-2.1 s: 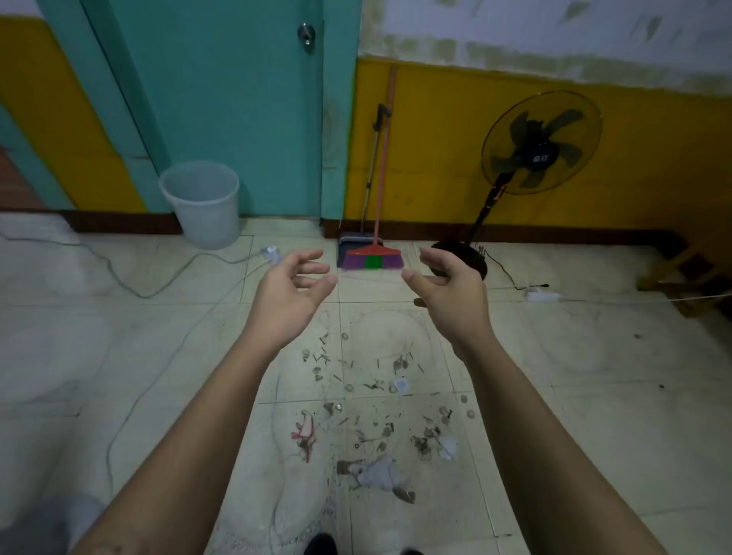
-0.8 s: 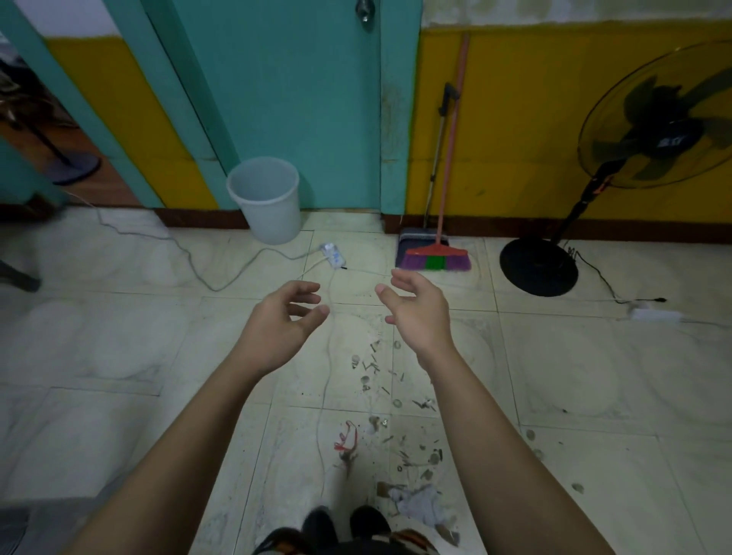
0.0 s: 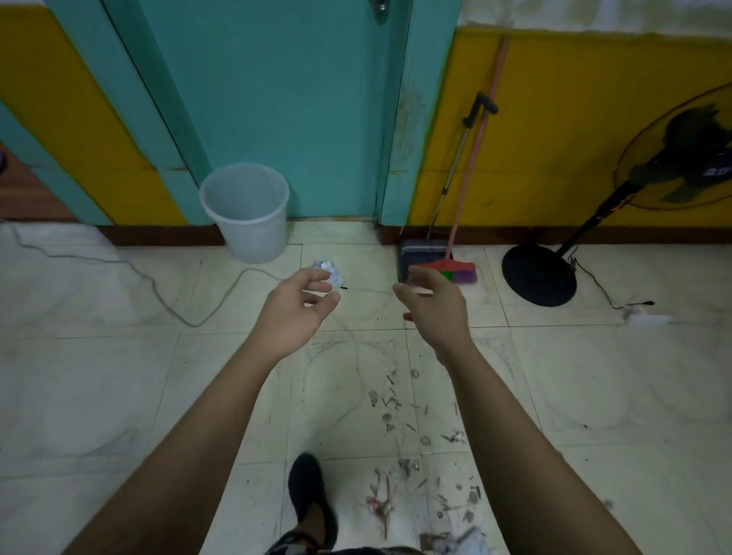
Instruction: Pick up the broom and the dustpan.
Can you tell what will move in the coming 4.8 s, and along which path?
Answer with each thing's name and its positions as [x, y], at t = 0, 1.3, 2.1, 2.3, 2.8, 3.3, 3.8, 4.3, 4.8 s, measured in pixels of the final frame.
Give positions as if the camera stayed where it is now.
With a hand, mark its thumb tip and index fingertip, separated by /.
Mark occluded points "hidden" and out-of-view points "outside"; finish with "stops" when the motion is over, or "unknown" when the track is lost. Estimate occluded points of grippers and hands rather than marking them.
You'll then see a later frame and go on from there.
red broom with purple and green bristles: [462, 200] [462, 200] [462, 200] [462, 200] [462, 200] [467, 207] [489, 241] [477, 256] [484, 285]
gray long-handled dustpan: [421, 253] [421, 253] [421, 253] [421, 253] [421, 253] [421, 253] [470, 121] [464, 143] [469, 147]
left hand: [335, 291]/[329, 273] [386, 121]/[387, 113] [468, 84]/[471, 80] [475, 77]/[479, 74] [479, 76]/[483, 74] [490, 82]/[495, 80] [500, 104]/[509, 101] [493, 114]/[495, 118] [517, 142]/[514, 142]
right hand: [398, 280]/[410, 265] [428, 143]/[439, 146] [501, 85]/[514, 94] [508, 67]/[520, 76] [498, 55]/[511, 64] [502, 73]/[506, 73] [545, 116]/[541, 125] [527, 143]/[529, 144] [529, 169]/[533, 172]

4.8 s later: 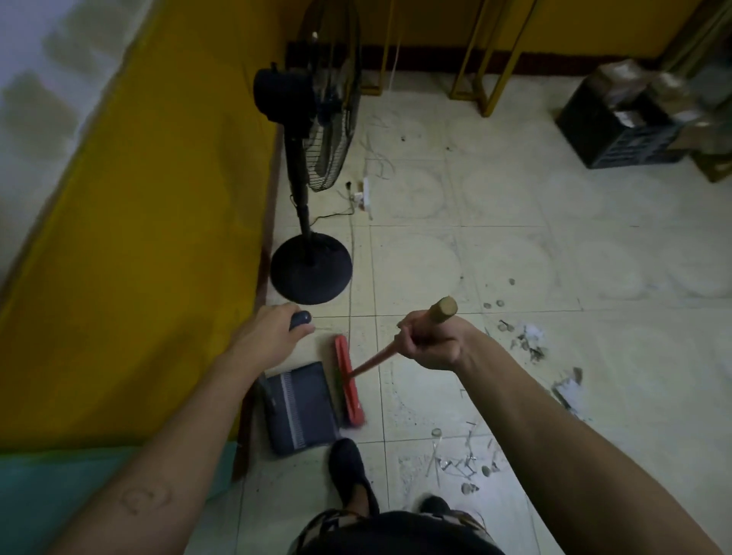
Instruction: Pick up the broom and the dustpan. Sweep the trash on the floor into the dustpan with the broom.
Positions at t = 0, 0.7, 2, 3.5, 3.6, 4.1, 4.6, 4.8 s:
red broom with purple and green bristles: [383, 355] [466, 336] [542, 307] [508, 237] [509, 247] [517, 293] [536, 354] [551, 375]
gray long-handled dustpan: [297, 406] [413, 379] [619, 399] [495, 198] [497, 199] [516, 223] [555, 302] [575, 358]
pile of paper scraps and debris: [509, 412] [509, 412] [509, 412] [509, 412] [509, 412] [509, 412] [509, 412] [555, 428]
left hand: [313, 322]/[299, 322] [419, 298]/[403, 295] [627, 271]/[597, 260] [527, 150]/[516, 151] [527, 154]/[517, 154] [538, 180]/[520, 180] [593, 202]/[564, 201] [607, 232]/[575, 230]
right hand: [399, 330]/[399, 324] [516, 386]/[506, 388] [668, 406]/[670, 415] [545, 222]/[548, 234] [548, 240]/[555, 250] [597, 297]/[603, 303] [663, 398]/[664, 390] [706, 422]/[709, 417]

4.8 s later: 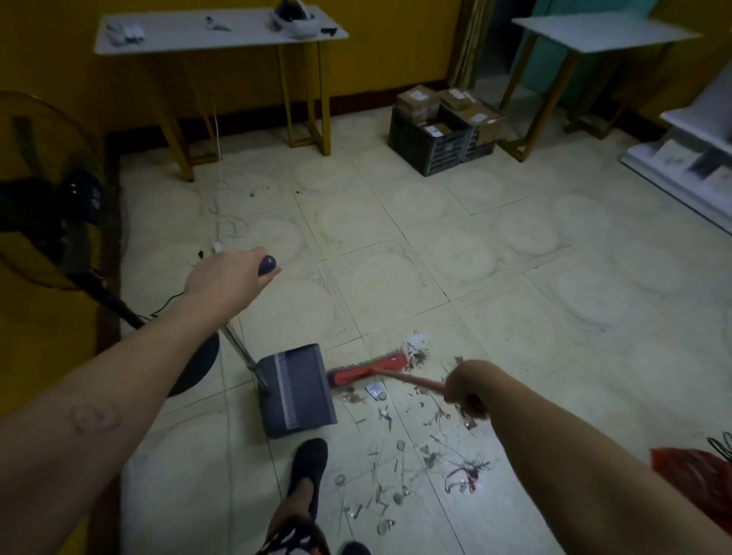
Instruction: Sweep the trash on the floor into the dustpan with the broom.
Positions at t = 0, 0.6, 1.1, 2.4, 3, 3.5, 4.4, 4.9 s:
red broom with purple and green bristles: [409, 379] [366, 383] [322, 469] outside [470, 553] outside [561, 537] [488, 464]
gray long-handled dustpan: [293, 390] [274, 515] outside outside outside outside outside outside
pile of paper scraps and debris: [412, 435] [402, 444] [402, 444] [437, 513] outside outside [458, 450] [443, 421]
left hand: [279, 263]/[258, 267] [221, 357]/[201, 363] [134, 478]/[100, 505] outside outside outside outside [283, 523]/[254, 532]
right hand: [453, 395]/[467, 387] [411, 408]/[428, 418] [379, 509]/[397, 510] outside/[562, 544] [576, 536]/[584, 522] outside/[588, 547] [655, 496]/[679, 491] [576, 446]/[588, 444]

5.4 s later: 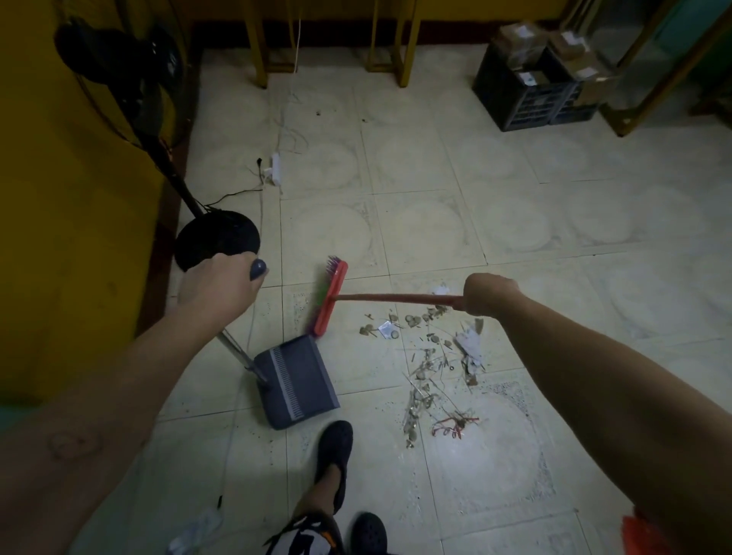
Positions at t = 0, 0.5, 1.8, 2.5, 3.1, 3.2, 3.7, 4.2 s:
red broom with purple and green bristles: [391, 298] [416, 306] [444, 268] [379, 207] [474, 237] [489, 244] [535, 302] [506, 358]
gray long-handled dustpan: [293, 381] [292, 333] [306, 300] [332, 239] [383, 229] [391, 227] [410, 231] [385, 256]
pile of paper scraps and debris: [432, 364] [432, 364] [432, 364] [432, 364] [432, 364] [432, 364] [456, 374] [441, 392]
left hand: [262, 264]/[245, 273] [284, 242]/[270, 251] [311, 200]/[298, 208] [316, 172]/[304, 177] [377, 160]/[362, 165] [384, 159]/[369, 162] [421, 167]/[408, 168] [432, 182]/[423, 181]
right hand: [456, 303]/[474, 306] [500, 333]/[517, 340] [521, 298]/[539, 309] [437, 226]/[444, 228] [539, 256]/[552, 267] [555, 266]/[568, 278] [593, 348]/[613, 371] [541, 424]/[545, 454]

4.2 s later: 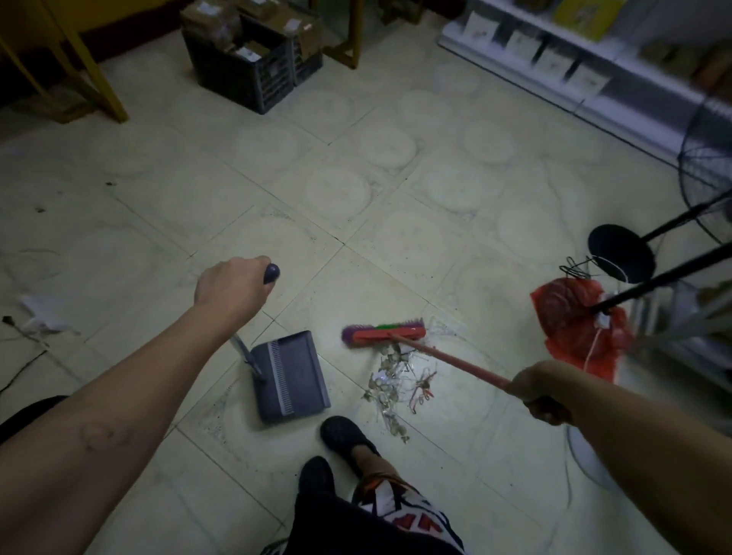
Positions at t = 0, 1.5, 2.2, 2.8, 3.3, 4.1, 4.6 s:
red broom with purple and green bristles: [446, 358] [309, 170] [332, 190] [454, 222] [516, 269] [542, 258] [514, 305]
gray long-handled dustpan: [286, 377] [275, 197] [244, 214] [319, 200] [369, 207] [410, 205] [442, 196]
pile of paper scraps and debris: [398, 383] [401, 369] stops
left hand: [270, 268]/[258, 270] [238, 142]/[225, 152] [203, 148]/[194, 158] [304, 133]/[292, 141] [380, 128]/[369, 134] [432, 127]/[416, 131] [473, 146]/[459, 146]
right hand: [511, 395]/[528, 414] [353, 183]/[362, 188] [389, 189]/[396, 194] [507, 241]/[524, 254] [592, 285]/[608, 289] [561, 306]/[562, 313] [501, 339]/[487, 351]

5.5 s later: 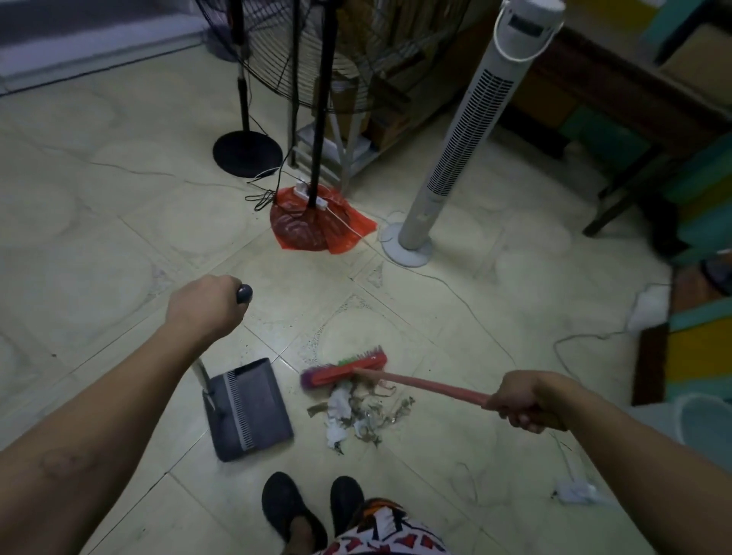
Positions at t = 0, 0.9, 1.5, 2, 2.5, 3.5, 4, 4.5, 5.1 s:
red broom with purple and green bristles: [417, 383] [512, 328] [513, 358] [451, 380] [440, 393] [466, 429] [416, 435] [350, 444] [403, 409]
gray long-handled dustpan: [245, 409] [423, 334] [463, 329] [387, 308] [329, 305] [331, 341] [292, 338] [245, 330] [253, 310]
pile of paper scraps and debris: [359, 412] [358, 412] [358, 412] [358, 412] [358, 412] [358, 412] [358, 412] [319, 384] [321, 383]
left hand: [243, 285]/[233, 302] [383, 252]/[366, 263] [451, 246]/[437, 252] [418, 221]/[398, 224] [399, 204]/[379, 210] [360, 278]/[344, 273] [321, 282]/[303, 280] [282, 274]/[265, 271] [318, 238]/[304, 239]
right hand: [491, 408]/[506, 414] [520, 368]/[518, 376] [528, 427]/[527, 427] [463, 461]/[453, 467] [478, 468]/[489, 471] [454, 497]/[447, 497] [393, 500]/[394, 506] [329, 535]/[327, 536] [396, 482]/[392, 484]

